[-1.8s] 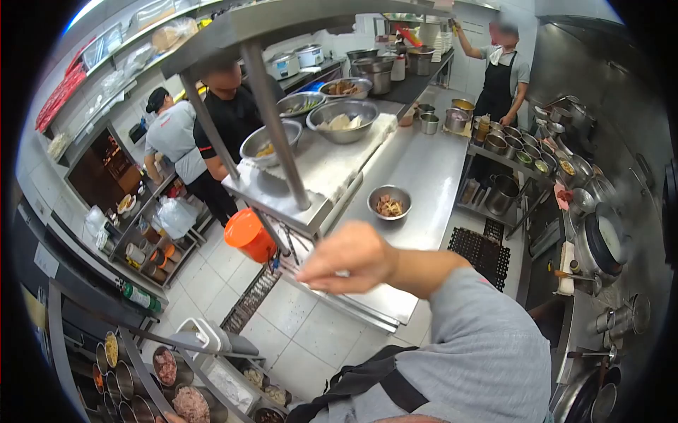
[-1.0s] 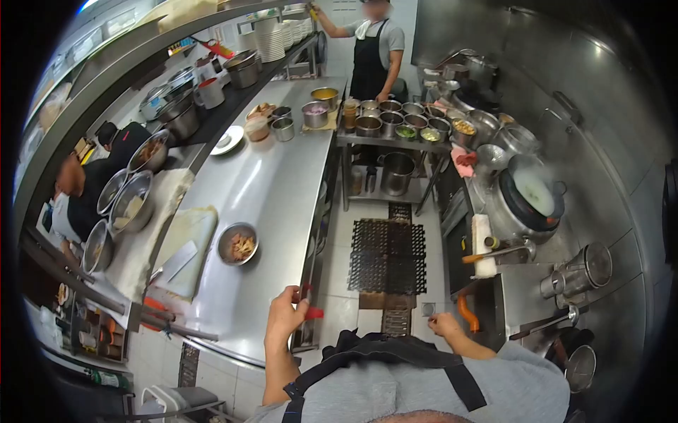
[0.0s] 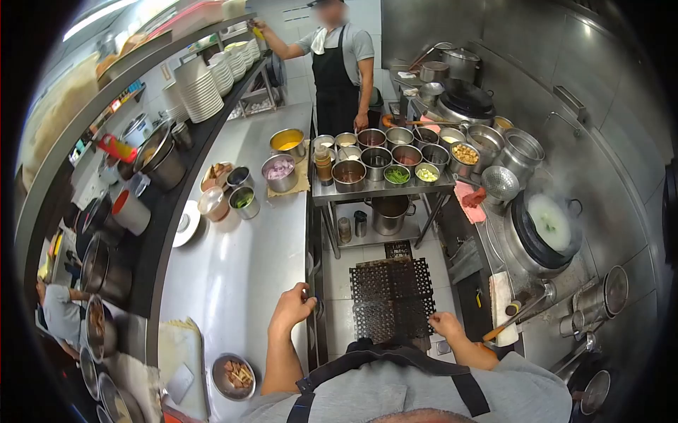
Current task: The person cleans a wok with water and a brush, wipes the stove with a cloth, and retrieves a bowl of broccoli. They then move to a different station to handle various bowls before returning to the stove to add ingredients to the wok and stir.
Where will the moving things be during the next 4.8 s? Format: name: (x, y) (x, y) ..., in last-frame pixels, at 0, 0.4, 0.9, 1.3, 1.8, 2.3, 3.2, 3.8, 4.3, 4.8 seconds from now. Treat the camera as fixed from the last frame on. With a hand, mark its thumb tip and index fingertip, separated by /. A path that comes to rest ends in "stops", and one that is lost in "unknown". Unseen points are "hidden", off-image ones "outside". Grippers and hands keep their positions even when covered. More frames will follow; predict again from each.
left hand: (314, 300)/(307, 288) (331, 251)/(324, 241) (374, 248)/(374, 251) (353, 228)/(351, 232) (328, 202)/(327, 205) (306, 182)/(301, 188) (320, 202)/(324, 202) (334, 204)/(340, 203) (329, 170)/(336, 167) (315, 192)/(324, 187)
right hand: (430, 321)/(431, 318) (462, 327)/(463, 330) (424, 230)/(425, 232) (433, 254)/(435, 256) (421, 233)/(423, 235) (400, 232)/(401, 233) (409, 236)/(411, 236) (402, 227)/(405, 229) (409, 231)/(411, 233) (413, 235)/(415, 237)

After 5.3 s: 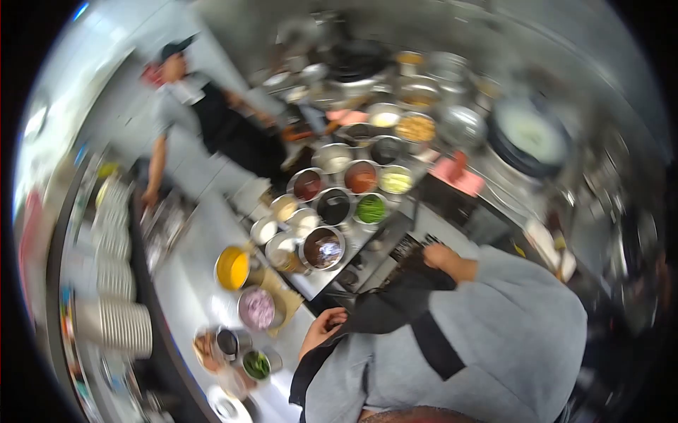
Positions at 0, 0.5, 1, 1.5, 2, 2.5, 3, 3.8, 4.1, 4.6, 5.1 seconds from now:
left hand: (344, 325)/(344, 310) (350, 314)/(350, 305) (361, 309)/(357, 303) (357, 310)/(355, 308) (361, 312)/(359, 310) (367, 310)/(364, 306) (379, 305)/(377, 296) (419, 275)/(412, 268) (425, 316)/(415, 311) (432, 315)/(420, 310) (442, 303)/(437, 298)
right hand: (429, 261)/(430, 260) (442, 267)/(441, 267) (449, 266)/(451, 268) (434, 268)/(432, 266) (440, 266)/(441, 265) (451, 277)/(452, 277) (454, 277)/(454, 275) (424, 248)/(426, 245) (465, 257)/(466, 255) (495, 232)/(493, 231) (552, 275)/(559, 270)

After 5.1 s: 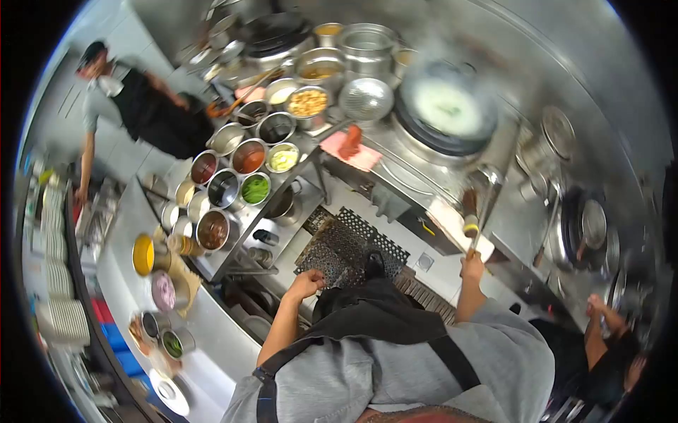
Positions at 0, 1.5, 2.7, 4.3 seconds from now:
long steel ladle with wooden handle: (485, 214) (483, 82) (364, 17) hidden
left hand: (323, 284)/(321, 279) (317, 229)/(318, 232) (293, 253)/(290, 255) unknown
right hand: (461, 259)/(471, 254) (471, 151)/(470, 144) (388, 49)/(390, 50) unknown

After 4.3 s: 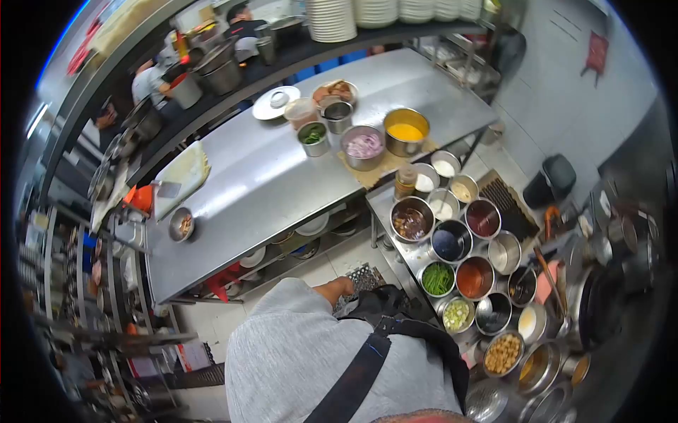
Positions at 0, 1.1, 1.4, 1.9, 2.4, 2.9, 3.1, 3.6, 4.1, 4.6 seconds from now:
long steel ladle with wooden handle: hidden (532, 368) (527, 362) (518, 367) (515, 363) (511, 363) (514, 363) (510, 363) (510, 369) (513, 362)

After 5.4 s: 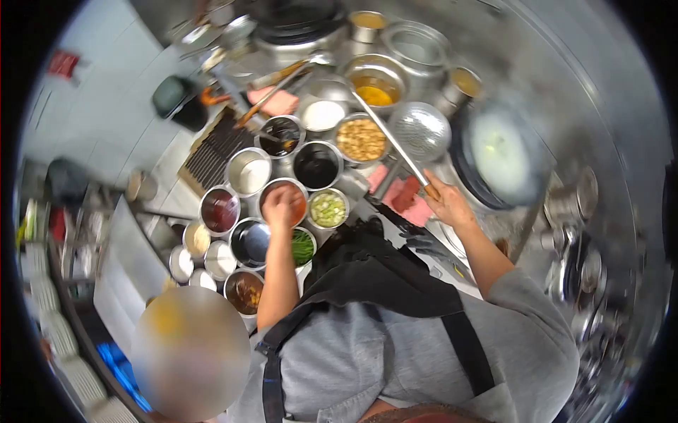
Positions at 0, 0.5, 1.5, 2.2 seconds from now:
long steel ladle with wooden handle: (386, 132) (518, 221) (537, 210) hidden
left hand: (289, 191)/(289, 189) (318, 227)/(316, 223) (357, 330)/(352, 329) outside
right hand: (431, 199)/(430, 170) (516, 271)/(525, 253) (536, 242)/(539, 230) (384, 331)/(373, 327)

